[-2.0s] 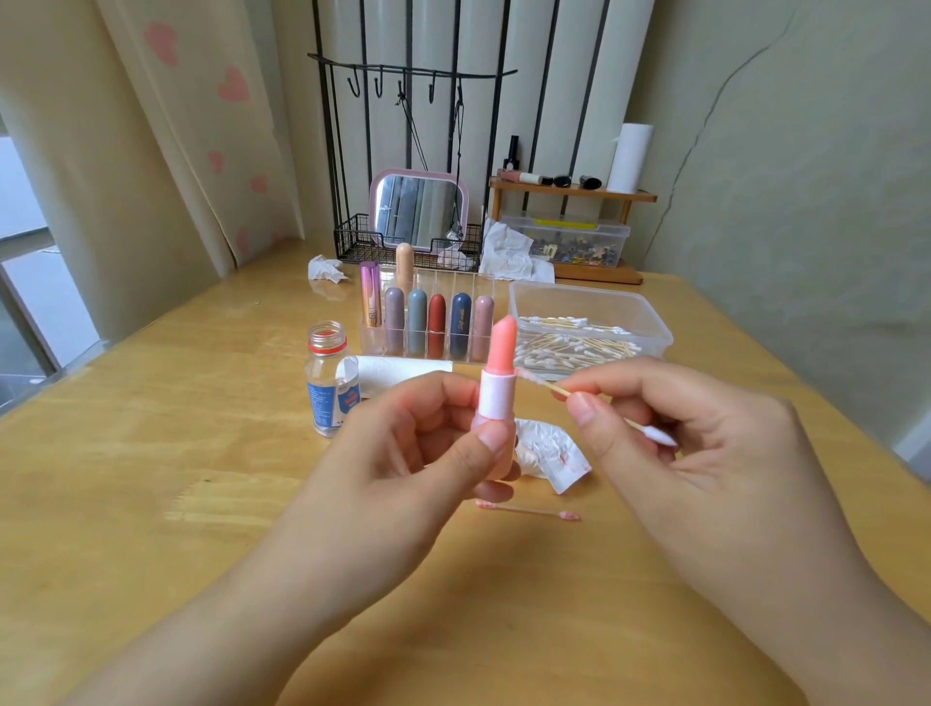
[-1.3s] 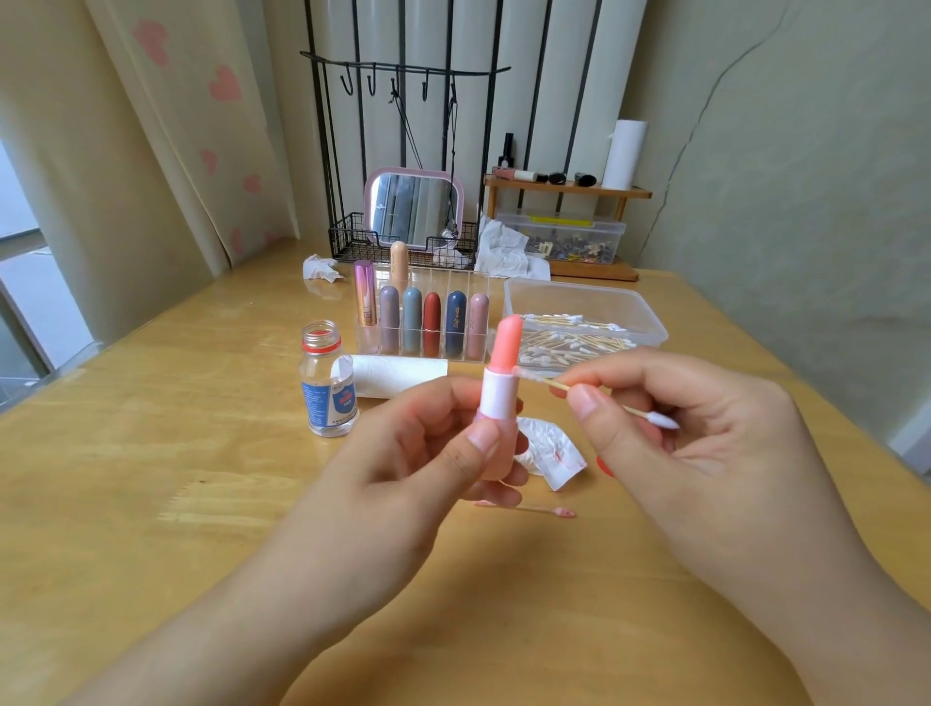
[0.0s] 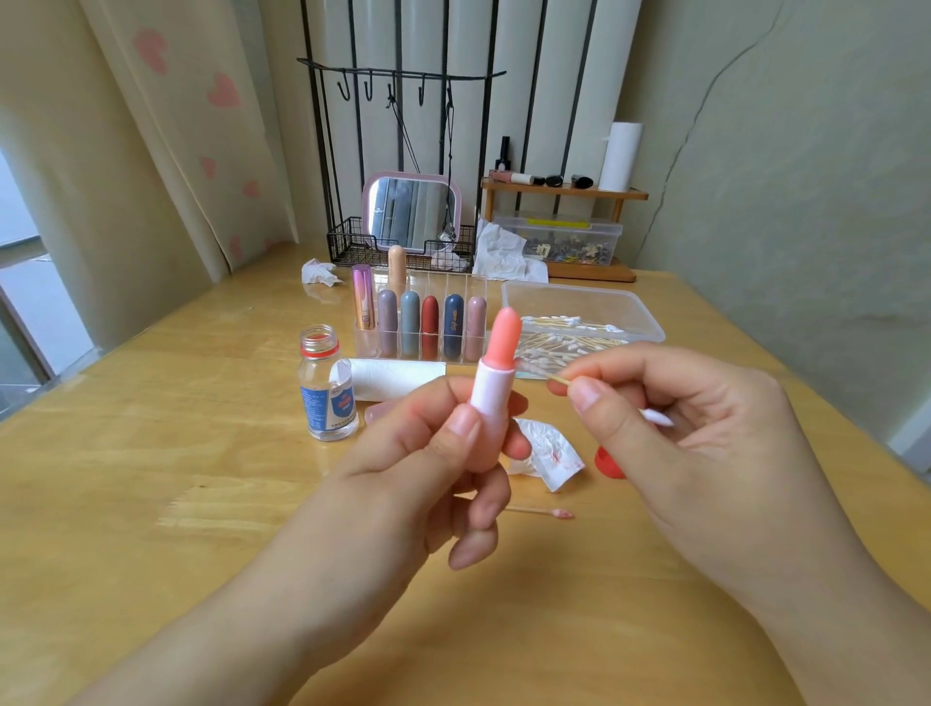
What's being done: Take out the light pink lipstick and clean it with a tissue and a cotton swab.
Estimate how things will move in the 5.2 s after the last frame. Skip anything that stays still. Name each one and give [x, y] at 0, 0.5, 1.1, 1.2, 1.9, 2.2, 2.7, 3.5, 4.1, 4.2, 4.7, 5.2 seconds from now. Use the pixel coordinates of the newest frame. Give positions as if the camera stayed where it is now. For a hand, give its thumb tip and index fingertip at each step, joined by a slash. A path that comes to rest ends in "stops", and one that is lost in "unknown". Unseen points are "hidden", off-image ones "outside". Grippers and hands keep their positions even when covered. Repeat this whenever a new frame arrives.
light pink lipstick: [492, 390] [480, 393] [497, 393] [493, 394] [502, 395] [487, 385] [494, 397] [499, 408] [502, 393] [501, 394] [492, 404] [491, 407]
wooden cotton swab: [594, 393] [586, 400] [597, 392] [592, 393] [600, 393] [584, 403] [593, 418] [587, 411] [587, 408] [578, 434] [587, 415] [564, 429]
left hand: [502, 424]/[541, 430] [505, 449]/[496, 419] [483, 394]/[542, 415] [496, 417]/[526, 412] [490, 410]/[549, 441] [490, 412]/[539, 428] [503, 424]/[527, 447] [512, 448]/[511, 441] [502, 436]/[533, 427] [515, 443]/[530, 427] [557, 474]/[488, 430] [537, 485]/[518, 406]
right hand: [569, 395]/[542, 386] [557, 405]/[537, 390] [570, 393]/[545, 386] [569, 396]/[542, 391] [574, 389]/[549, 382] [544, 414]/[542, 407] [565, 420]/[559, 442] [565, 413]/[564, 434] [554, 409]/[558, 432] [558, 430]/[552, 454] [561, 415]/[554, 439] [536, 434]/[531, 454]

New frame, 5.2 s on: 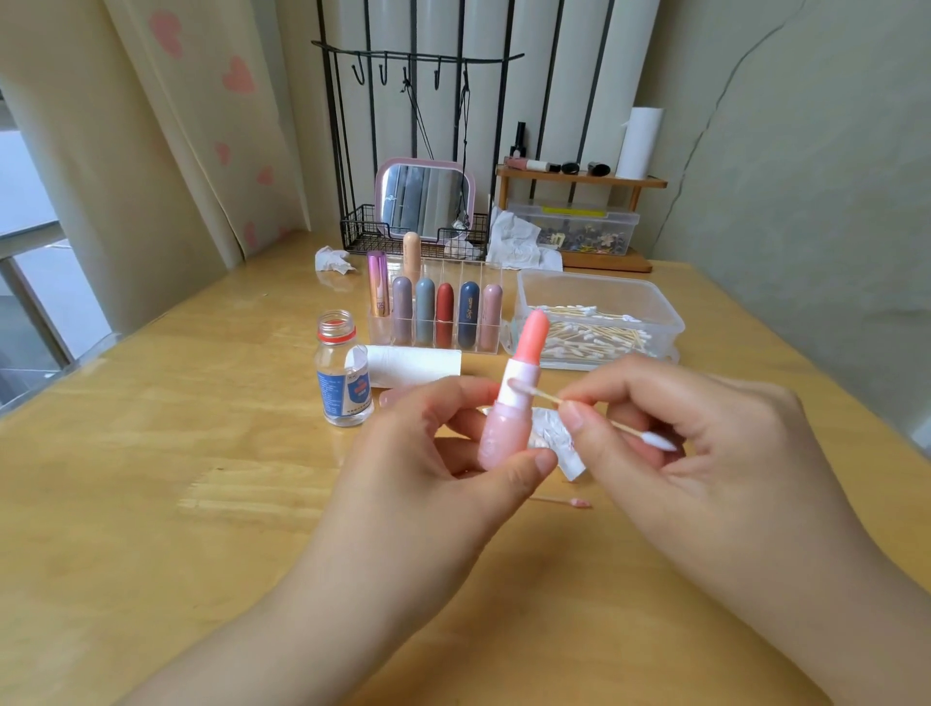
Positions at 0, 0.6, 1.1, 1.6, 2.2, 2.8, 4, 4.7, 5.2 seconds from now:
light pink lipstick: [515, 392] [509, 376] [534, 388] [532, 391] [522, 384] [516, 392] [530, 375] [519, 374] [529, 384]
wooden cotton swab: [592, 415] [609, 418] [618, 399] [616, 406] [611, 401] [588, 432] [600, 408] [589, 422] [588, 424]
left hand: [563, 472]/[542, 392] [533, 398]/[565, 401] [524, 427]/[572, 409] [560, 465]/[559, 396] [548, 445]/[544, 394] [535, 441]/[530, 372] [517, 391]/[576, 422] [523, 393]/[545, 426] [504, 382]/[586, 353]
right hand: [563, 419]/[557, 440] [582, 418]/[579, 444] [589, 401]/[583, 419] [585, 404]/[583, 427] [582, 395]/[576, 417] [560, 417]/[554, 438] [568, 403]/[564, 427] [558, 410]/[563, 437] [561, 417]/[552, 432]

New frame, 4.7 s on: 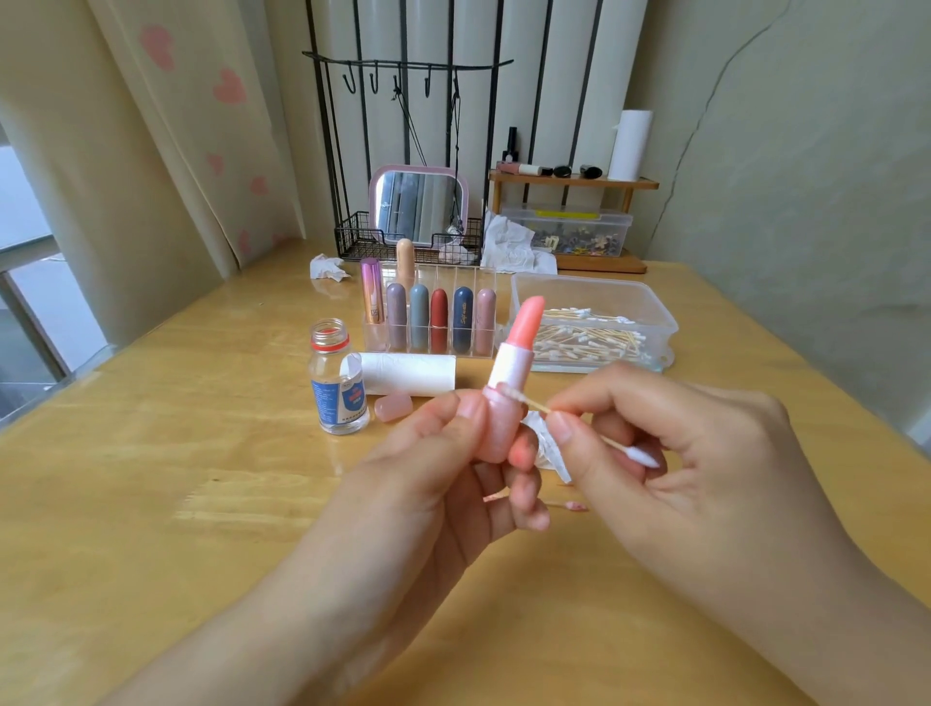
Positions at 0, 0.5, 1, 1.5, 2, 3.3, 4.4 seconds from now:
light pink lipstick: [508, 380] [517, 390] [517, 386] [529, 391] [526, 385] [520, 382] [512, 380]
left hand: [511, 399]/[534, 431] [492, 388]/[574, 357] [506, 398]/[550, 414] [547, 426]/[573, 448] [515, 419]/[541, 429] [516, 411]/[548, 440] [525, 407]/[575, 439]
right hand: [547, 415]/[552, 442] [550, 422]/[541, 437] [562, 418]/[559, 447] [549, 423]/[543, 447] [562, 418]/[560, 444] [569, 406]/[566, 436] [560, 411]/[558, 436]

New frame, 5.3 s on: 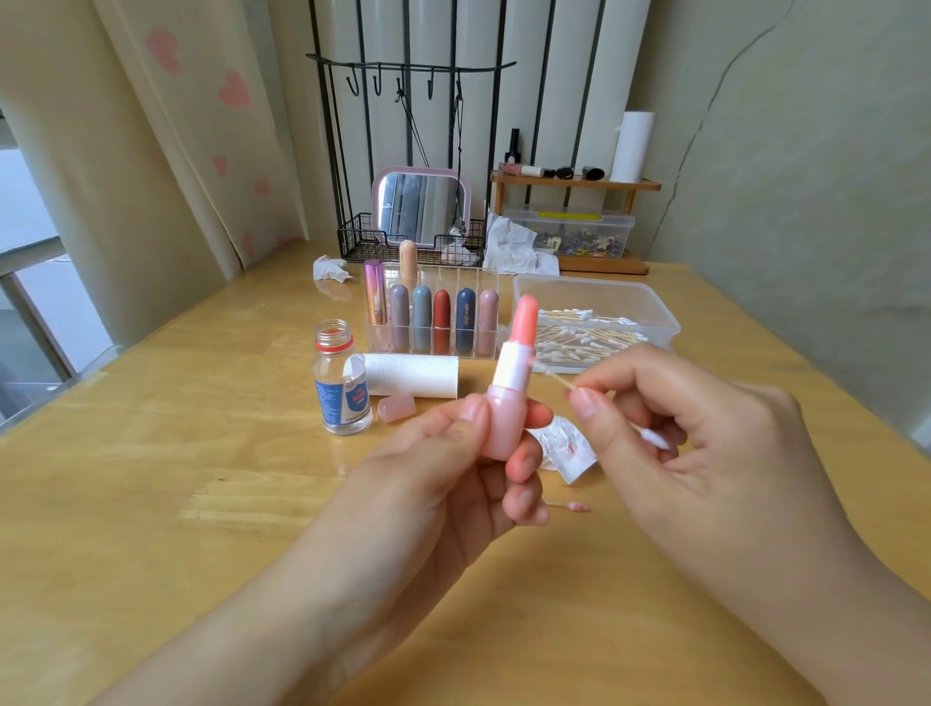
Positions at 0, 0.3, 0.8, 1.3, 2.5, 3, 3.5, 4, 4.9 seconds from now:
light pink lipstick: [511, 378] [512, 378] [515, 385] [514, 381] [531, 383] [516, 371] [513, 379] [532, 382] [536, 384]
wooden cotton swab: [598, 403] [602, 403] [583, 416] [613, 419] [607, 414] [614, 409] [601, 415] [603, 407] [628, 414]
left hand: [513, 408]/[565, 422] [507, 400]/[560, 410] [514, 407]/[565, 421] [543, 444]/[538, 414] [524, 425]/[574, 417] [509, 420]/[542, 412] [534, 419]/[564, 429] [534, 438]/[562, 427] [514, 423]/[578, 420]
right hand: [566, 397]/[572, 424] [580, 395]/[576, 423] [567, 411]/[565, 437] [580, 415]/[575, 446] [568, 421]/[568, 443] [576, 412]/[577, 435] [566, 418]/[567, 442] [565, 408]/[569, 438] [582, 413]/[587, 442]

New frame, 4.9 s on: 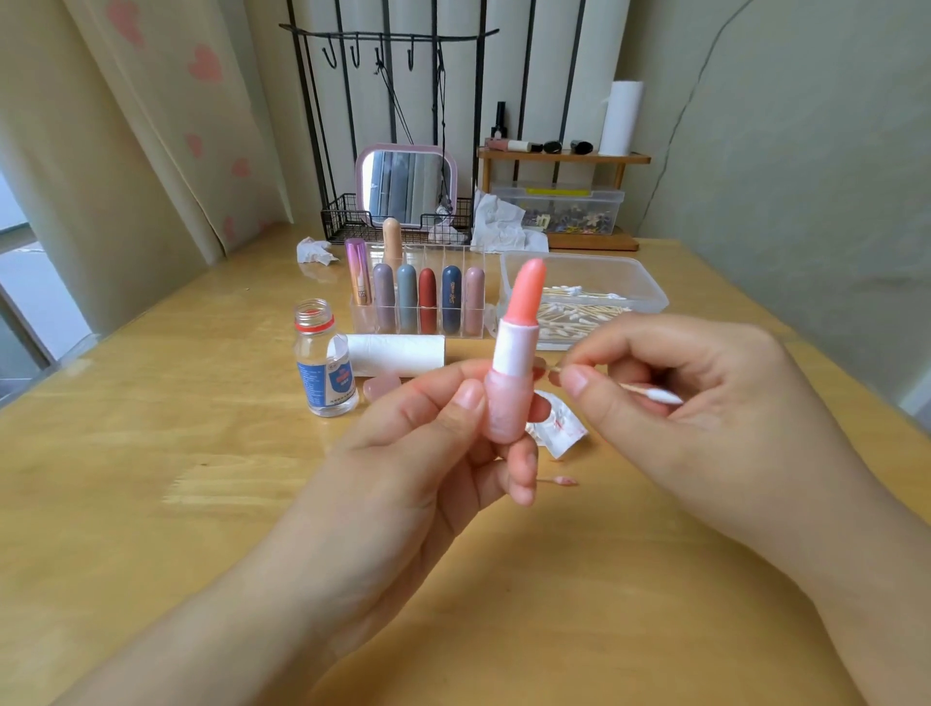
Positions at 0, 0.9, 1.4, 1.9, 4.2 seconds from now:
light pink lipstick: [514, 354] [453, 324] [463, 415] [442, 408] [442, 408]
wooden cotton swab: [607, 381] [590, 369] [577, 399] [582, 396] [528, 442]
translucent pink lipstick cap: [381, 387] hidden hidden [387, 386] [447, 427]
left hand: [491, 393]/[557, 389] [458, 367]/[490, 361] [456, 425]/[447, 425] [389, 403]/[388, 374] [448, 414]/[494, 416]
right hand: [561, 382]/[565, 410] [557, 366]/[555, 385] [562, 393]/[557, 413] [565, 385]/[560, 404] [505, 439]/[504, 458]

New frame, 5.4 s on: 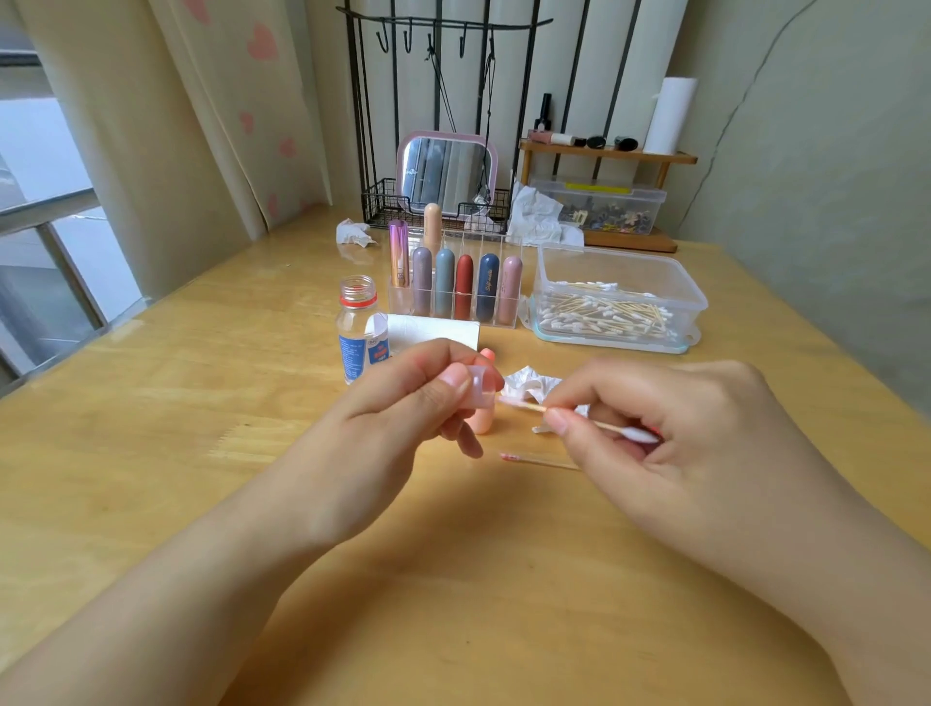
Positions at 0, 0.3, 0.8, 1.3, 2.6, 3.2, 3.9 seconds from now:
light pink lipstick: [483, 402] [483, 402] [483, 402] [483, 402] [477, 360] [460, 358] [459, 365]
wooden cotton swab: [570, 416] [575, 415] [606, 406] [527, 442] hidden hidden hidden
translucent pink lipstick cap: [474, 387] [489, 404] [431, 366] [429, 415] hidden hidden hidden
left hand: [480, 379]/[497, 410] [481, 395]/[511, 418] [461, 360]/[458, 360] [448, 408]/[439, 398] [492, 383]/[497, 369] [461, 360]/[477, 344] [464, 356]/[481, 343]
right hand: [545, 422]/[547, 444] [539, 426]/[542, 440] [572, 399]/[568, 413] [519, 418]/[512, 389] [442, 409]/[464, 424] [432, 411]/[469, 392] [453, 393]/[435, 373]

